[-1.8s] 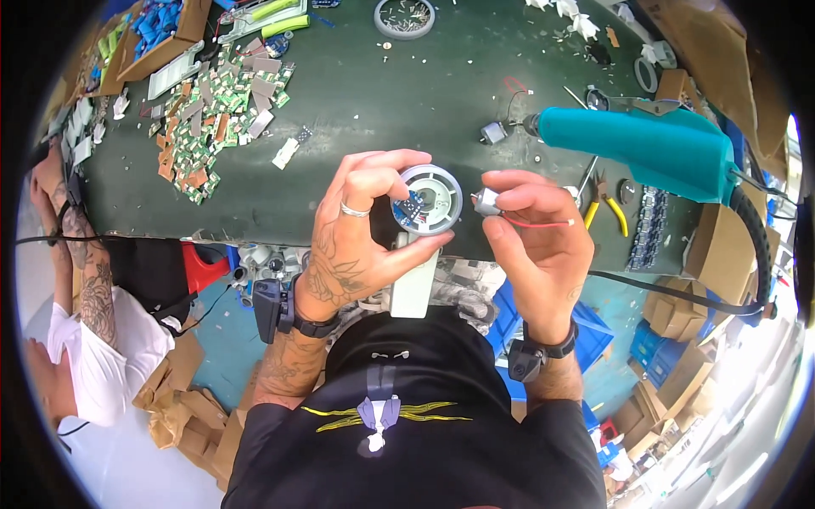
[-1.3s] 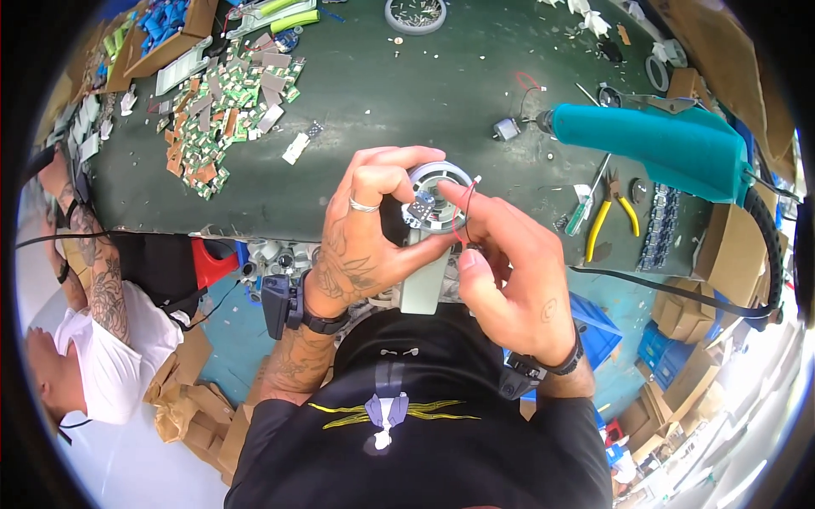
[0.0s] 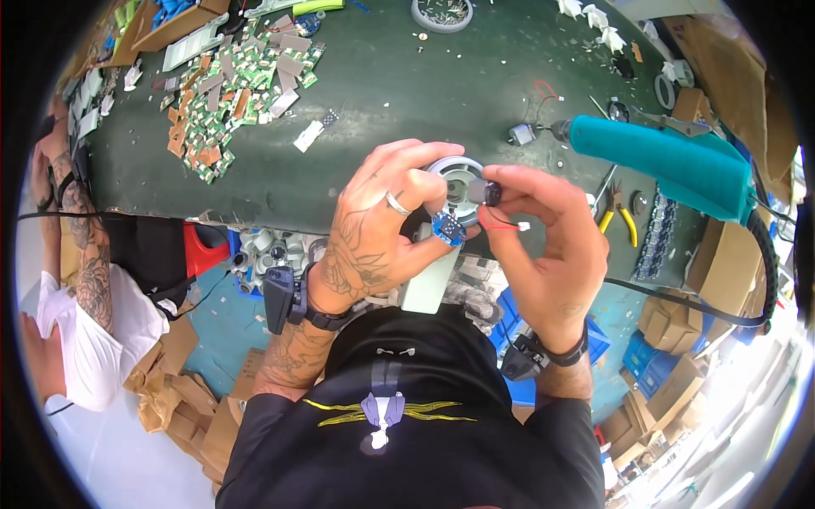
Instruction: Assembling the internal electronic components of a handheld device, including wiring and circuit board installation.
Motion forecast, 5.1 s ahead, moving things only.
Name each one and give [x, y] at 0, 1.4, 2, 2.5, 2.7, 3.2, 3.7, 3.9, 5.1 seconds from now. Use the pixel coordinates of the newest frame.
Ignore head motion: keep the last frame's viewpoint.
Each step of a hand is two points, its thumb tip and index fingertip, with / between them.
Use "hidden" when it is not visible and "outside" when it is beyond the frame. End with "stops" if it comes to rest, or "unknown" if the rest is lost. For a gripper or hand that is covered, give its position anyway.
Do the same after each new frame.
pale green handheld fan housing with blue circuit board: [451, 211] [447, 215] [445, 211] [441, 204] [437, 204] [420, 205] [401, 219] [396, 218] [428, 248]
small silver motor with red and black wires: [484, 192] [454, 191] [451, 186] [445, 182] [438, 181] [422, 183] [398, 186] [388, 186] [432, 223]
black-handled screwdriver-like tool: [600, 109] [600, 109] [600, 109] [600, 109] [600, 109] [603, 117] [660, 202] [651, 327] [483, 225]
left hand: [463, 223]/[434, 197] [456, 221]/[431, 193] [464, 220]/[420, 179] [450, 216]/[447, 184] [449, 217]/[444, 189] [412, 204]/[388, 165] [414, 229]/[401, 191] [414, 236]/[399, 193] [443, 268]/[434, 227]
right hand: [484, 216]/[498, 178] [486, 230]/[462, 196] [482, 224]/[462, 194] [534, 255]/[545, 240] [577, 310]/[582, 304] [620, 144]/[626, 135] [679, 214]/[685, 204] [673, 336]/[691, 318] [494, 255]/[477, 241]

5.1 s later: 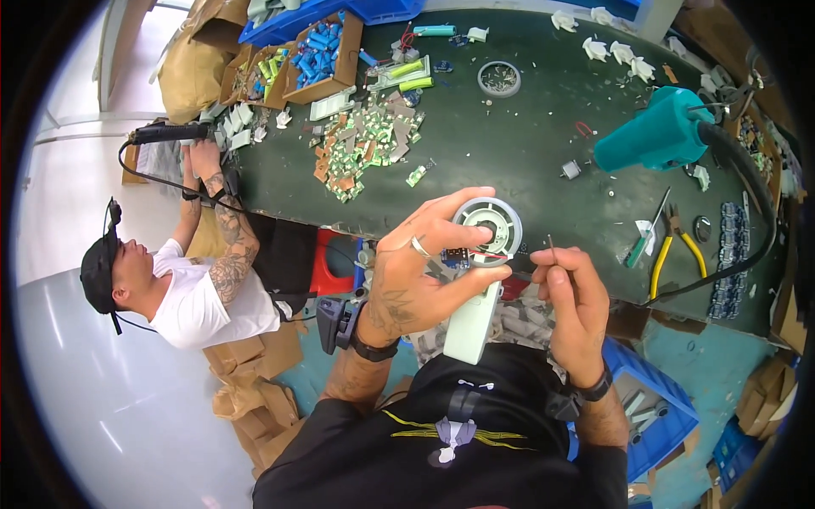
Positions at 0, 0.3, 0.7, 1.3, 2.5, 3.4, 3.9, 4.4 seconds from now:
pale green handheld fan housing with blue circuit board: [484, 249] [502, 242] [520, 245] stops
small silver motor with red and black wires: [486, 230] [504, 221] [526, 225] [528, 225] [556, 218] [543, 225] [533, 228] [533, 226]
black-handled screwdriver-like tool: [555, 258] [569, 253] [566, 251] [591, 249] [633, 256] [615, 264] [606, 257] [604, 257]
left hand: [499, 272]/[483, 229] [519, 256]/[492, 193] [528, 259]/[515, 198] [536, 261]/[509, 228] [532, 264]/[500, 213] stops
right hand: [551, 272]/[536, 259] [557, 260]/[556, 229] [530, 241]/[531, 227] [542, 237]/[545, 226] [582, 225]/[587, 218] [564, 236]/[570, 225] [553, 238]/[556, 226] [551, 238]/[555, 226]

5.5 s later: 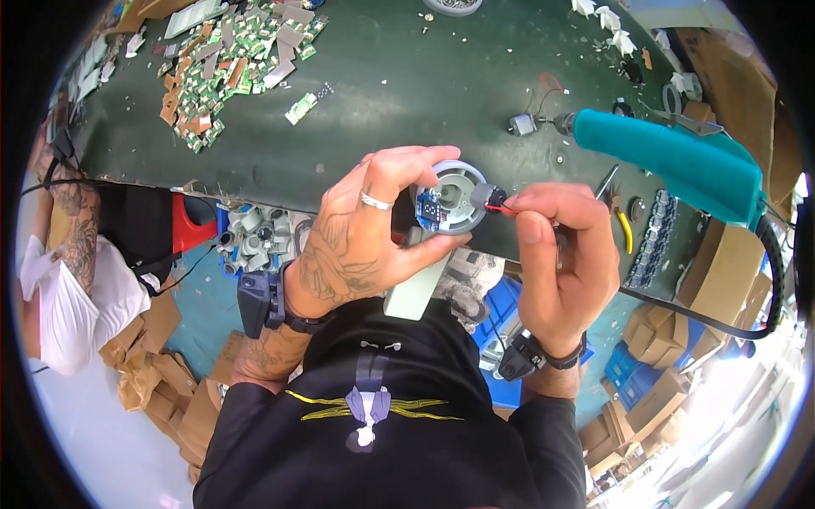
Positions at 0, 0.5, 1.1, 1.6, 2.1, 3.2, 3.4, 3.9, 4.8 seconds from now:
black-handled screwdriver-like tool: [562, 235] [558, 236] [551, 239] [554, 249] [557, 250] [564, 254] [564, 255] [565, 256] [553, 243]

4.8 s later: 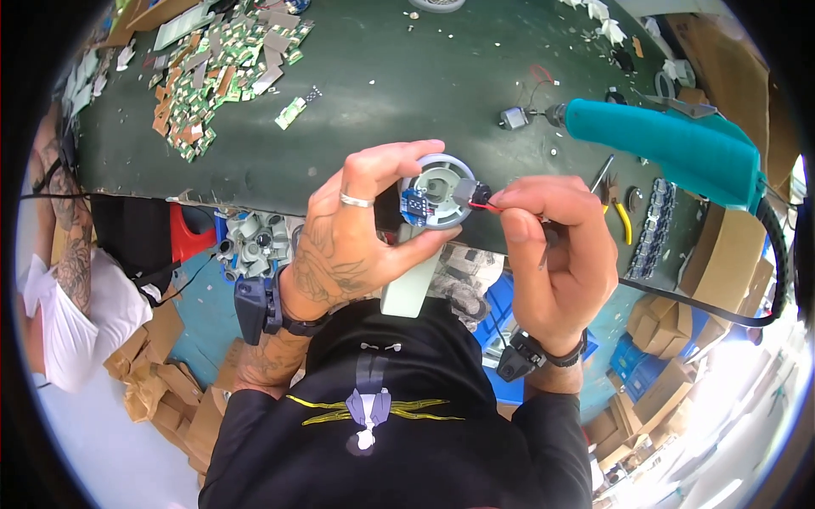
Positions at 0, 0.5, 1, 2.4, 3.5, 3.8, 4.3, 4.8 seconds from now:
small silver motor with red and black wires: [472, 192] [483, 196] [476, 195] [494, 177] [492, 169] [483, 168] [502, 175] [476, 199]
black-handled screwdriver-like tool: [551, 235] [556, 240] [557, 234] [548, 207] [533, 200] [520, 197] [552, 207] [551, 227]
right hand: [502, 209]/[511, 197] [504, 214]/[516, 203] [501, 211]/[513, 198] [510, 188]/[521, 182] [508, 184]/[516, 176] [495, 188]/[504, 177] [517, 190]/[529, 183] [508, 211]/[520, 203]

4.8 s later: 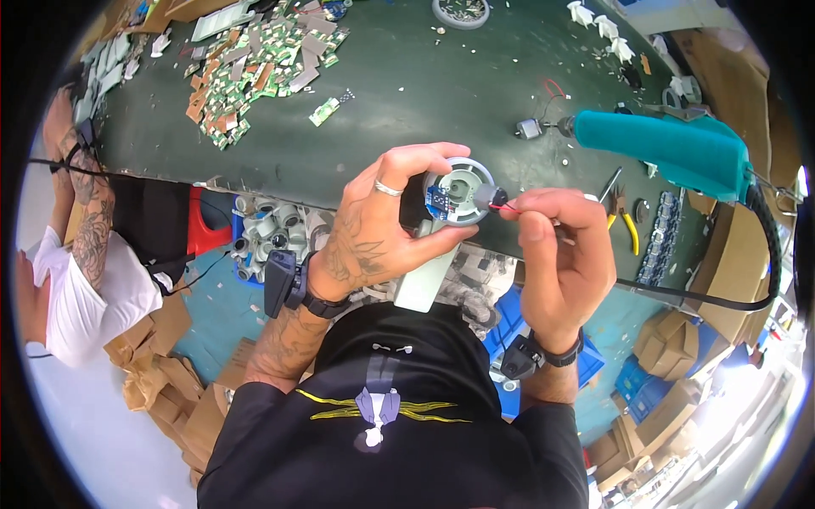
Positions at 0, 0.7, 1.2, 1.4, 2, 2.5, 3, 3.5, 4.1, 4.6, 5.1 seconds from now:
small silver motor with red and black wires: [492, 197] [500, 183] [520, 183] [518, 183] [512, 191] [507, 181] [519, 179] [509, 189] stops
black-handled screwdriver-like tool: [560, 227] [575, 213] [568, 218] [566, 220] [532, 238] [530, 225] [544, 218] [551, 201] [549, 220] [515, 198] [495, 191]
left hand: [463, 227]/[442, 163] [465, 226]/[443, 163] [463, 232]/[440, 165] [465, 237]/[441, 166] [470, 248]/[447, 170] [470, 241]/[445, 164] [462, 231]/[440, 156] [462, 225]/[440, 152] [469, 224]/[441, 152] stops
right hand: [521, 211]/[532, 203] [529, 193]/[538, 184] [541, 197]/[549, 191] [539, 205]/[548, 199] [498, 225]/[518, 213] [496, 203]/[511, 172] [503, 193]/[527, 176] [553, 232]/[558, 186] [579, 240]/[593, 205] [514, 209]/[537, 180] [494, 190]/[512, 169]

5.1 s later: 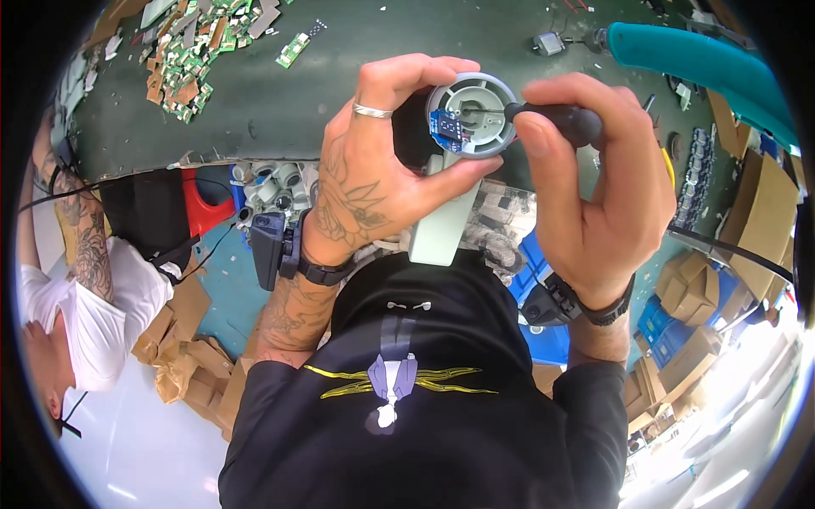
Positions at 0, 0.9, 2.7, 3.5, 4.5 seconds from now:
small silver motor with red and black wires: [536, 112] [536, 112] [536, 112] [536, 112] [562, 124]
black-handled screwdriver-like tool: [520, 113] [503, 114] [509, 113] [647, 203] hidden
right hand: [517, 113]/[540, 85] [495, 116]/[511, 93] [494, 117]/[525, 88] [715, 293]/[711, 190] [554, 162]/[577, 117]

